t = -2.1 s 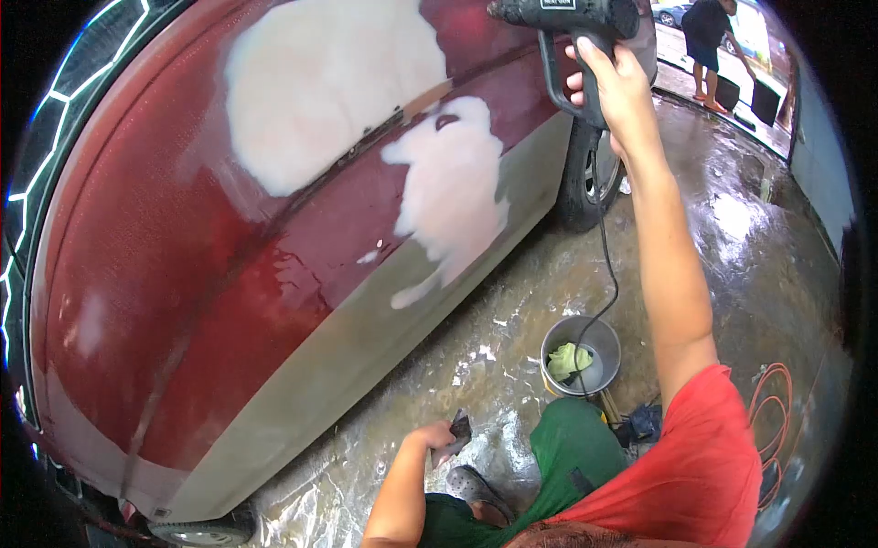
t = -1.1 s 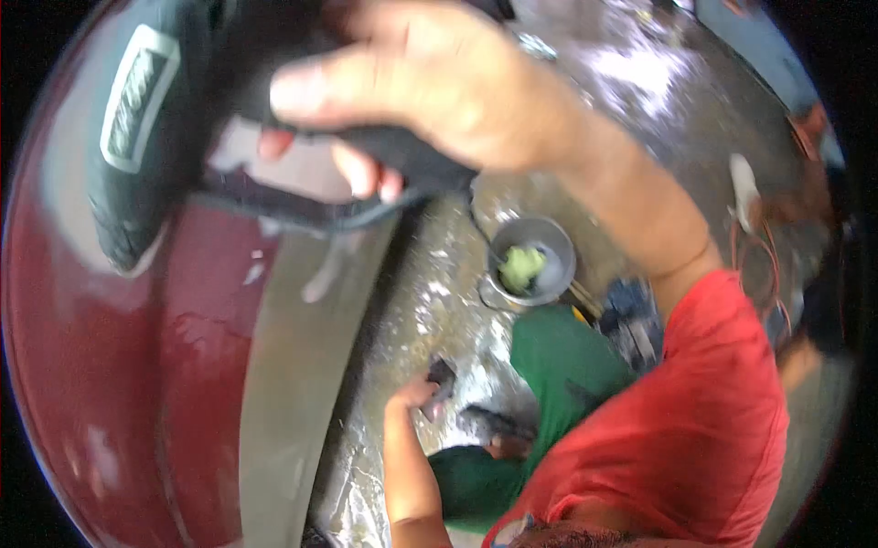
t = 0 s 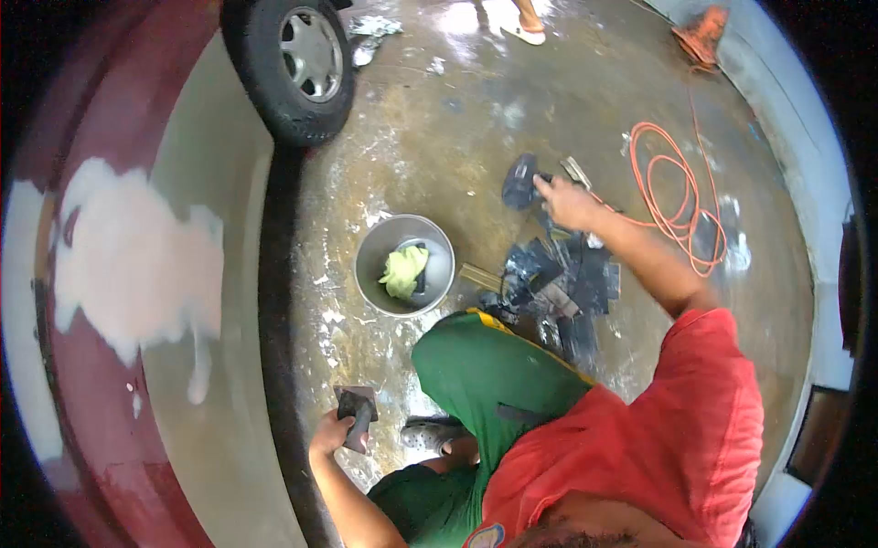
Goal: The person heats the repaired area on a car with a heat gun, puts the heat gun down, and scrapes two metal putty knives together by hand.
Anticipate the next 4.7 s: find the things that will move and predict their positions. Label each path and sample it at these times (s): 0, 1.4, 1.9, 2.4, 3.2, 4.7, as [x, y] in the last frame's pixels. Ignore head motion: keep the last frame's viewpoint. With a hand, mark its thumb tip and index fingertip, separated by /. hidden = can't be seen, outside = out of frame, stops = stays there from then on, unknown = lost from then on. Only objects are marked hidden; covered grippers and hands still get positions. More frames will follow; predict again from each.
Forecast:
black heat gun: [523, 182] [492, 201] stops
metal putty knife: [357, 414] [272, 414] [261, 442] [240, 449] [263, 437] [274, 439]
metal putty knife: hidden [293, 327] [306, 381] [322, 439] [310, 368] [282, 387]
left hand: [351, 419]/[352, 414] [268, 427]/[269, 411] [267, 451]/[259, 442] [249, 460]/[242, 452] [257, 452]/[259, 435] [272, 450]/[263, 440]
right hand: [549, 205]/[540, 179] [313, 344]/[290, 320] [330, 376]/[296, 388] [352, 437]/[328, 453] [315, 370]/[297, 354] [315, 386]/[279, 404]

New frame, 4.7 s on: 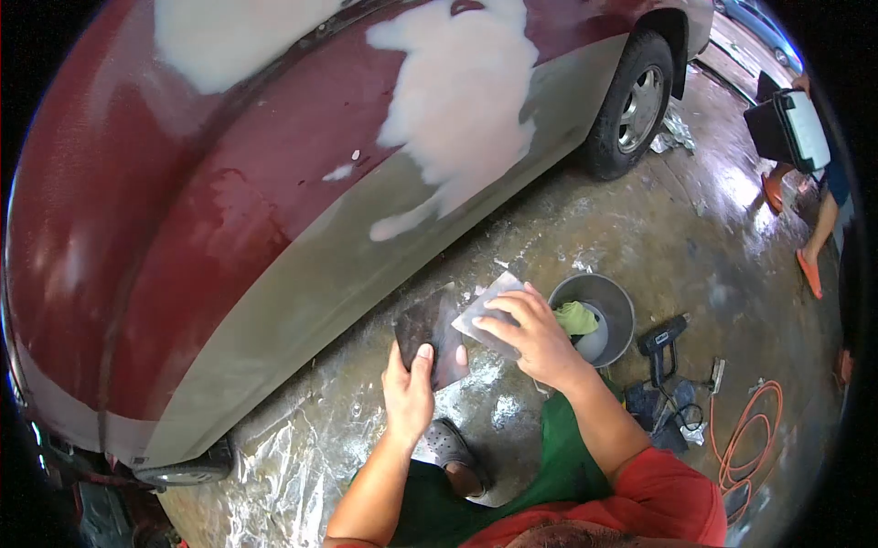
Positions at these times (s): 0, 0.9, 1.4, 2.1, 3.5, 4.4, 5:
metal putty knife: [431, 340] [388, 328] [416, 351] [356, 326] hidden hidden hidden
metal putty knife: [492, 314] [471, 343] [471, 365] [495, 347] hidden hidden hidden
left hand: [421, 346]/[414, 329] [377, 339]/[368, 323] [404, 356]/[401, 344] [351, 347]/[339, 333] unknown
right hand: [514, 340]/[480, 322] [487, 359]/[466, 346] [481, 361]/[484, 345] [499, 332]/[500, 326] unknown

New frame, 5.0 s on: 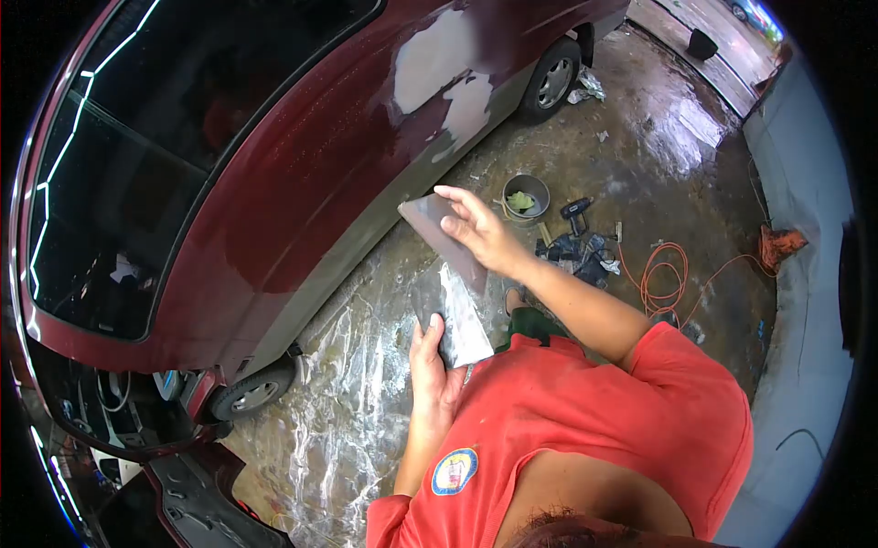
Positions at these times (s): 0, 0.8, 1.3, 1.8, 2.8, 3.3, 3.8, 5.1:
metal putty knife: [453, 315] [432, 327] [437, 337] [393, 299] [349, 338] [444, 332] [462, 269] [410, 318]
metal putty knife: [442, 237] [457, 263] [467, 258] [462, 342] [439, 361] [425, 275] [399, 303] [398, 344]
left hand: [435, 316]/[433, 302] [408, 316]/[411, 298] [407, 324]/[416, 306] [372, 305]/[376, 286] [313, 328]/[339, 322] [420, 333]/[420, 315] [421, 321]/[424, 313] [430, 349]/[421, 326]
right hand: [445, 228]/[440, 193] [459, 266]/[441, 215] [470, 258]/[446, 211] [473, 338]/[446, 301] [437, 347]/[426, 309] [462, 272]/[453, 267] [452, 312]/[440, 312] [442, 334]/[407, 324]

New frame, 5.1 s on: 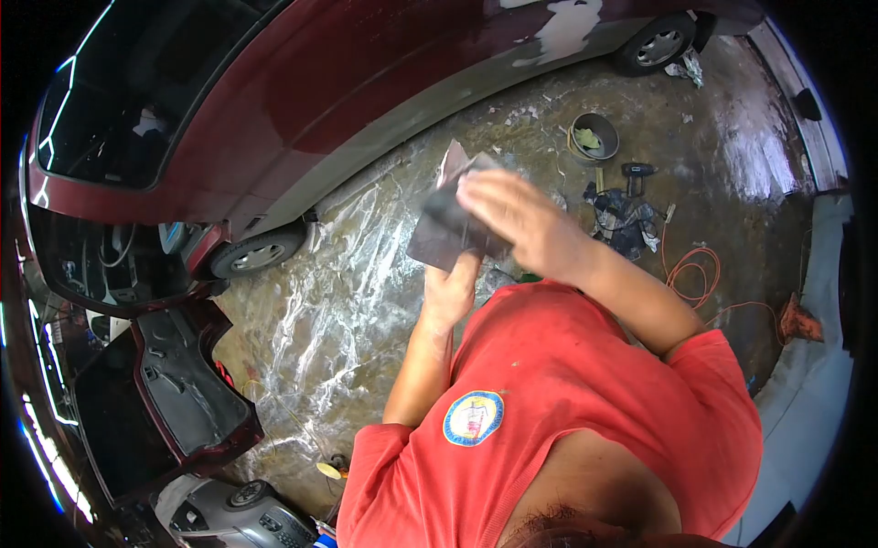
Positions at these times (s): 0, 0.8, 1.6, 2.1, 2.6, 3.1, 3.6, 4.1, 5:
metal putty knife: [469, 203] [476, 191] [520, 185] [518, 154] [514, 225] [531, 134] [505, 173] [535, 188] [510, 208]
metal putty knife: [439, 230] [453, 225] [438, 214] [435, 226] [432, 197] [443, 206] [480, 207] [423, 204] [352, 266]
left hand: [475, 247]/[472, 218] [475, 245]/[461, 209] [397, 234]/[423, 206] [410, 243]/[423, 211] [415, 241]/[430, 188] [446, 240]/[446, 207] [480, 226]/[478, 200] [406, 234]/[418, 198] [346, 291]/[338, 272]
right hand: [499, 235]/[464, 208] [507, 216]/[474, 182] [530, 213]/[515, 178] [534, 178]/[521, 150] [562, 239]/[516, 217] [540, 132]/[538, 114] [512, 150]/[508, 140] [558, 200]/[546, 175] [520, 186]/[507, 179]

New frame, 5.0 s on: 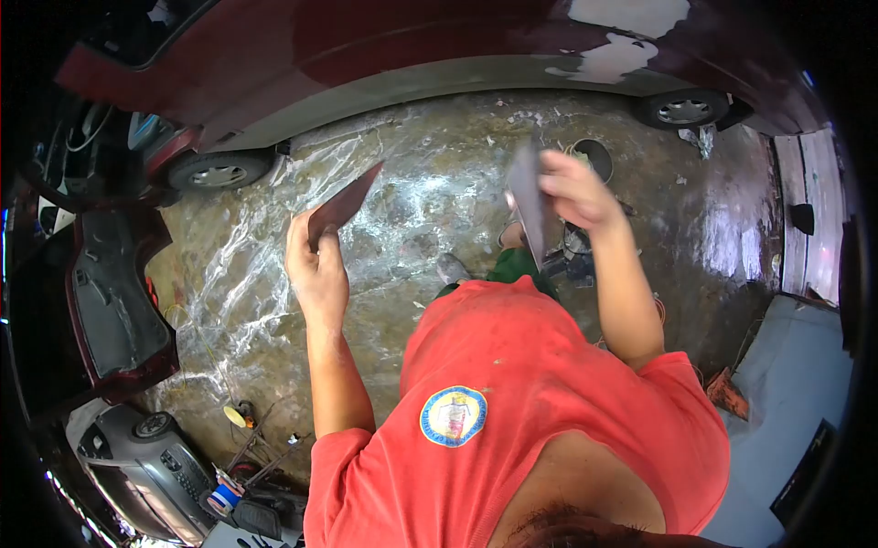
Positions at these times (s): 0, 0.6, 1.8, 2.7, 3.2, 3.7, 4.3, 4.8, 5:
metal putty knife: [527, 199] [531, 176] [513, 155] [503, 197] [489, 155] [490, 159] [476, 191] [504, 204] [506, 180]
metal putty knife: [344, 203] [492, 222] [521, 251] [546, 166] [511, 213] [512, 214] [587, 241] [544, 211] [515, 276]
left hand: [328, 229]/[326, 205] [497, 240]/[485, 208] [521, 236]/[532, 195] [503, 250]/[508, 163] [494, 232]/[504, 195] [504, 231]/[504, 167] [437, 184]/[461, 173] [506, 200]/[503, 157] [505, 245]/[512, 198]
right hand: [546, 181]/[533, 170] [558, 185]/[550, 178] [532, 279]/[518, 247] [547, 208]/[540, 167] [521, 224]/[511, 185] [522, 214]/[513, 181] [586, 239]/[587, 209] [550, 243]/[544, 205] [538, 280]/[525, 251]

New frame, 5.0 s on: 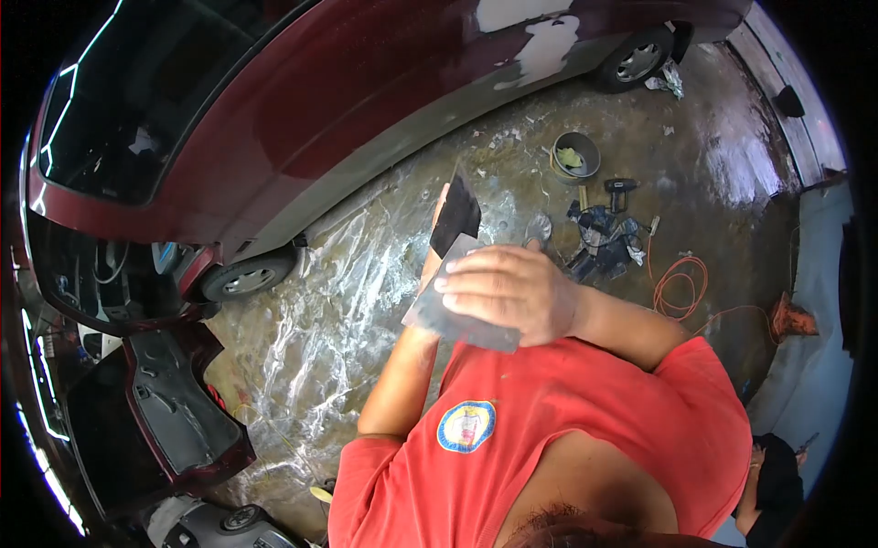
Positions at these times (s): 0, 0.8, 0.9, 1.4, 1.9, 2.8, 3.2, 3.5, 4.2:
metal putty knife: [457, 218] [440, 214] [440, 223] [448, 242] [429, 215] [458, 237] [402, 250] [370, 295] [283, 354]
metal putty knife: [461, 301] [461, 258] [461, 234] [514, 230] [456, 270] [495, 230] [508, 223] [407, 294] [361, 242]
left hand: [476, 274]/[469, 231] [469, 259]/[463, 226] [465, 266]/[461, 227] [415, 242]/[437, 228] [414, 273]/[426, 217] [461, 261]/[457, 230] [395, 281]/[398, 247] [368, 317]/[369, 295] [292, 374]/[283, 363]
right hand: [491, 296]/[455, 279] [477, 252]/[453, 222] [473, 245]/[453, 219] [533, 243]/[520, 214] [503, 265]/[462, 242] [492, 205]/[495, 180] [518, 234]/[512, 198] [450, 297]/[426, 291] [358, 228]/[360, 227]

